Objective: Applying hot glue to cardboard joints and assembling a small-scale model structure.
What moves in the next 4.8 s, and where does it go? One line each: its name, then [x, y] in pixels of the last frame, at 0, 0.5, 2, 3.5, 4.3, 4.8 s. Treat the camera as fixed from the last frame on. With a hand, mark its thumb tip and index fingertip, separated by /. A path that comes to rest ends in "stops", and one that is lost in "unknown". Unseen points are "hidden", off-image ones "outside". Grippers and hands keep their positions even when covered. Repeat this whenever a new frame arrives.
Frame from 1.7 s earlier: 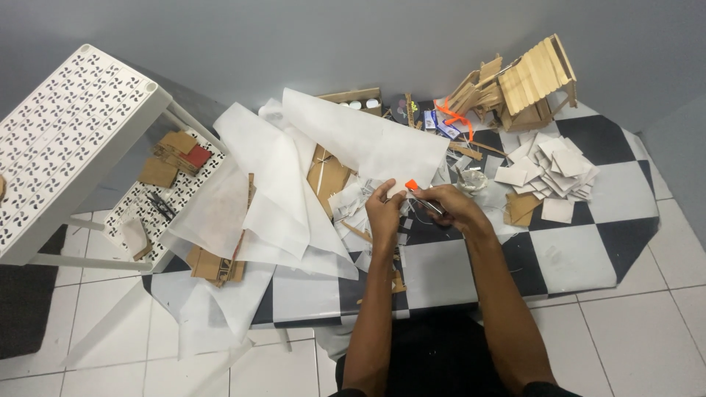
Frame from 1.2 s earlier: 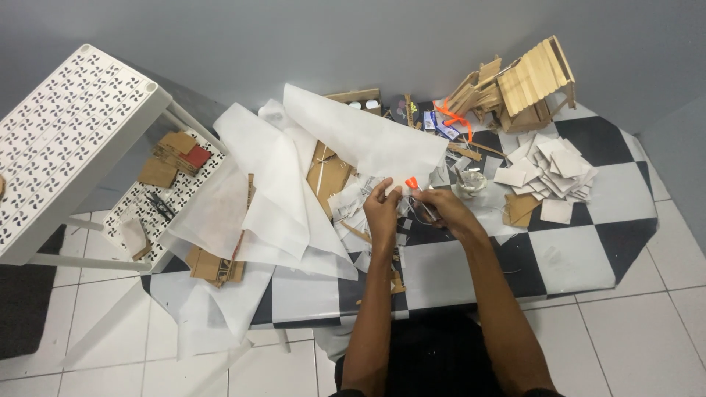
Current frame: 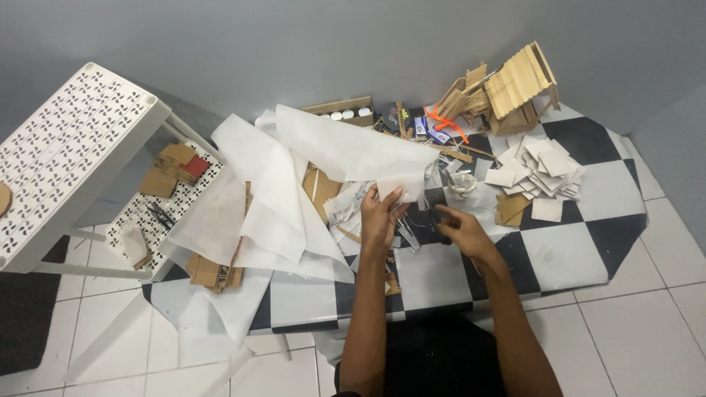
black-handled scissors: [434, 214] [428, 238] [418, 226] [403, 207] [404, 200] [400, 197]
small cardboard square with white covering: [389, 191] [387, 188] [390, 197] [364, 186] [366, 183] [371, 186]
left hand: [399, 188]/[388, 180] [402, 184]/[386, 173] [404, 190]/[390, 185] [377, 178]/[375, 177] [379, 178]/[378, 173] [383, 183]/[380, 176]
right hand: [436, 229]/[436, 208] [414, 254]/[415, 231] [409, 245]/[411, 229] [409, 238]/[402, 212] [412, 231]/[408, 210] [406, 228]/[403, 210]

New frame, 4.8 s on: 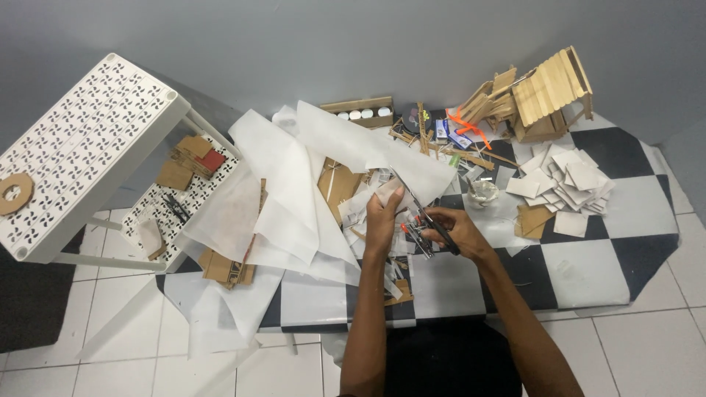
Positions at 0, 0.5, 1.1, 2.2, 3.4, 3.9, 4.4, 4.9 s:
black-handled scissors: [427, 216] [424, 216] [417, 228] [427, 214] [431, 190] [420, 213] [420, 222] [419, 220]
small cardboard square with white covering: [389, 192] [386, 194] [381, 200] [386, 200] [406, 204] [388, 180] stops
left hand: [402, 189]/[399, 181] [397, 192]/[394, 185] [390, 192]/[390, 189] [381, 193]/[380, 187] [415, 201]/[408, 192] [401, 183]/[387, 175] stops
right hand: [422, 236]/[420, 217] [421, 239]/[419, 220] [410, 248]/[407, 226] [416, 234]/[419, 217] [413, 210]/[423, 188] [410, 231]/[410, 212] [411, 240]/[409, 220] [409, 241]/[409, 225]

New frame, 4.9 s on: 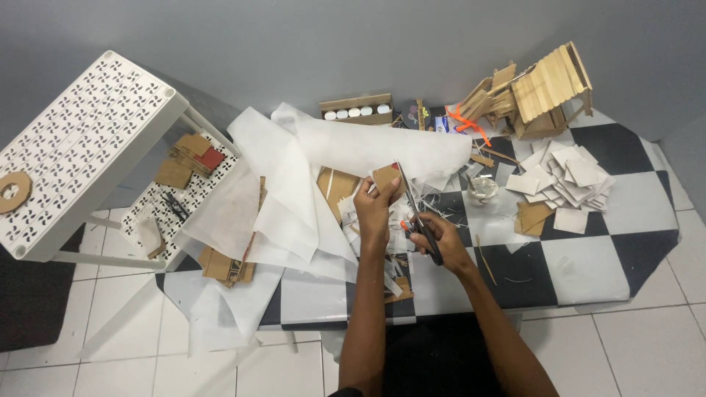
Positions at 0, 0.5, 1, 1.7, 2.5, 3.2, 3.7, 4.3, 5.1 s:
small cardboard square with white covering: [387, 178] [390, 181] [399, 184] [363, 148] [394, 164] [397, 176] [402, 179] [403, 189] [412, 193]
left hand: [401, 178]/[389, 173] [404, 182]/[392, 176] [412, 186]/[400, 179] [371, 148]/[366, 145] [399, 160]/[401, 161] [404, 170]/[404, 173] [411, 174]/[411, 176] [411, 187]/[411, 187] [421, 190]/[420, 192]
right hand: [409, 238]/[409, 222] [405, 230]/[406, 216] [409, 224]/[411, 211] [414, 220]/[417, 211] [410, 222]/[410, 208] [412, 231]/[408, 217] [417, 233]/[413, 221] [413, 238]/[413, 230] [419, 233]/[421, 224]

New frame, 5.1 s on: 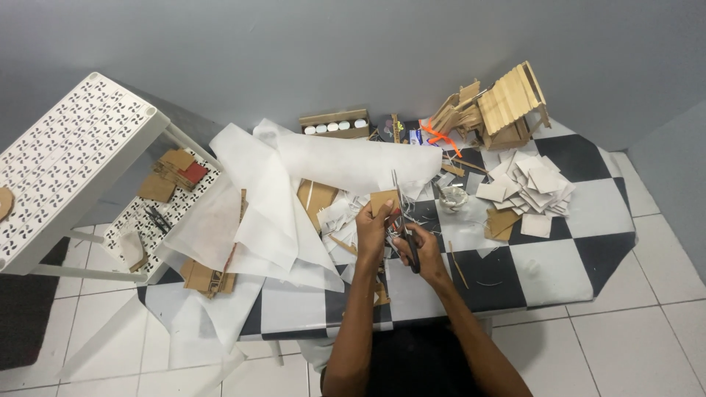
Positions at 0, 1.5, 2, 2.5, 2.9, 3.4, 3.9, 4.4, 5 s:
black-handled scissors: [404, 225] [396, 227] [389, 229] [391, 224] [397, 221] [411, 212] [406, 211] [403, 204] [399, 194]
small cardboard square with white covering: [385, 203] [374, 196] [371, 200] [378, 206] [363, 203] [367, 201] [375, 214] [386, 191] [361, 166]
left hand: [393, 200]/[392, 201] [387, 201]/[383, 192] [384, 205]/[379, 197] [391, 212]/[387, 202] [372, 204]/[370, 198] [363, 205]/[370, 196] [376, 217]/[378, 219] [362, 191]/[372, 184] [365, 172]/[364, 176]
right hand: [392, 240]/[395, 232] [393, 253]/[391, 241] [389, 255]/[390, 242] [389, 252]/[393, 242] [396, 242]/[403, 230] [433, 233]/[434, 226] [419, 217]/[419, 214] [398, 199]/[398, 195] [389, 240]/[397, 236]

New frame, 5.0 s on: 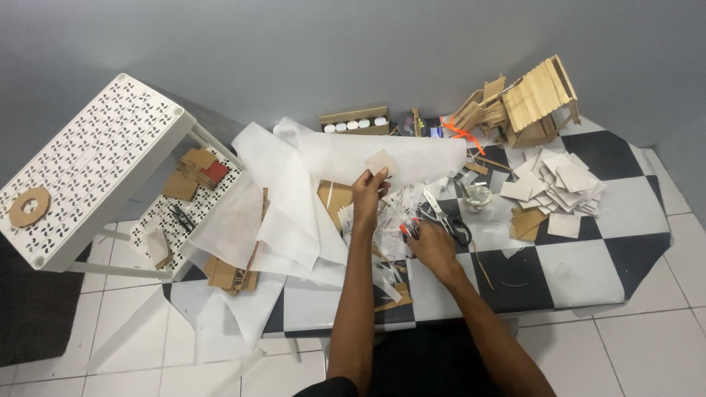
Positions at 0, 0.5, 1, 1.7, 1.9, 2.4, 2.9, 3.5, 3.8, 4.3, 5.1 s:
orange-tipped metal stapler: [410, 234] [424, 212] stops
small cardboard square with white covering: [382, 164] [389, 190] [393, 194] [402, 195] [398, 198] [391, 198] [396, 199] stops
left hand: [386, 171]/[385, 175] [399, 196]/[396, 193] [404, 199]/[400, 195] [412, 201]/[410, 202] [410, 204]/[407, 207] [400, 204]/[400, 205] [406, 205]/[405, 207] [405, 206]/[404, 207] [394, 198]/[402, 206] [399, 198]/[399, 202] [405, 204]/[399, 198]
right hand: [410, 239]/[418, 236] [420, 209]/[413, 214] [421, 205]/[415, 217] [423, 205]/[420, 218] [420, 205]/[418, 218] [424, 205]/[428, 219] [421, 202]/[421, 215] stops

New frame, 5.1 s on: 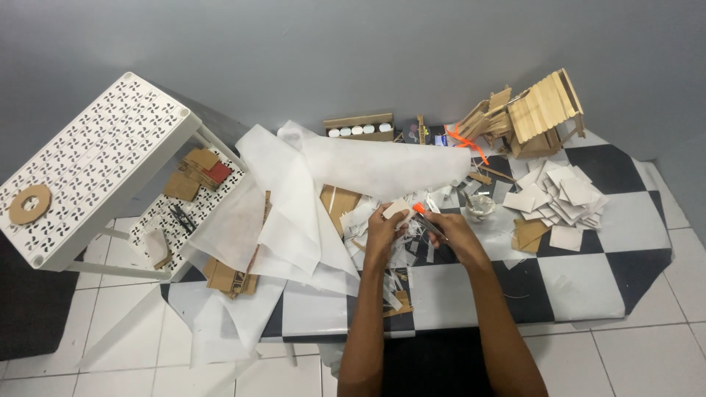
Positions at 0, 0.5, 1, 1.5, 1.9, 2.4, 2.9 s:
orange-tipped metal stapler: [429, 219] [427, 220] [428, 223] [426, 219] [426, 220] [434, 208] [413, 223]
left hand: [408, 212]/[402, 205] [412, 214]/[405, 207] [411, 215]/[407, 210] [395, 205]/[402, 209] [395, 209]/[397, 211] [390, 210]/[389, 208] [382, 211]/[379, 206]
right hand: [425, 213]/[423, 228] [423, 214]/[423, 229] [426, 219]/[424, 229] [427, 217]/[422, 223] [428, 218]/[424, 221] [433, 206]/[430, 214] [415, 224]/[421, 213]

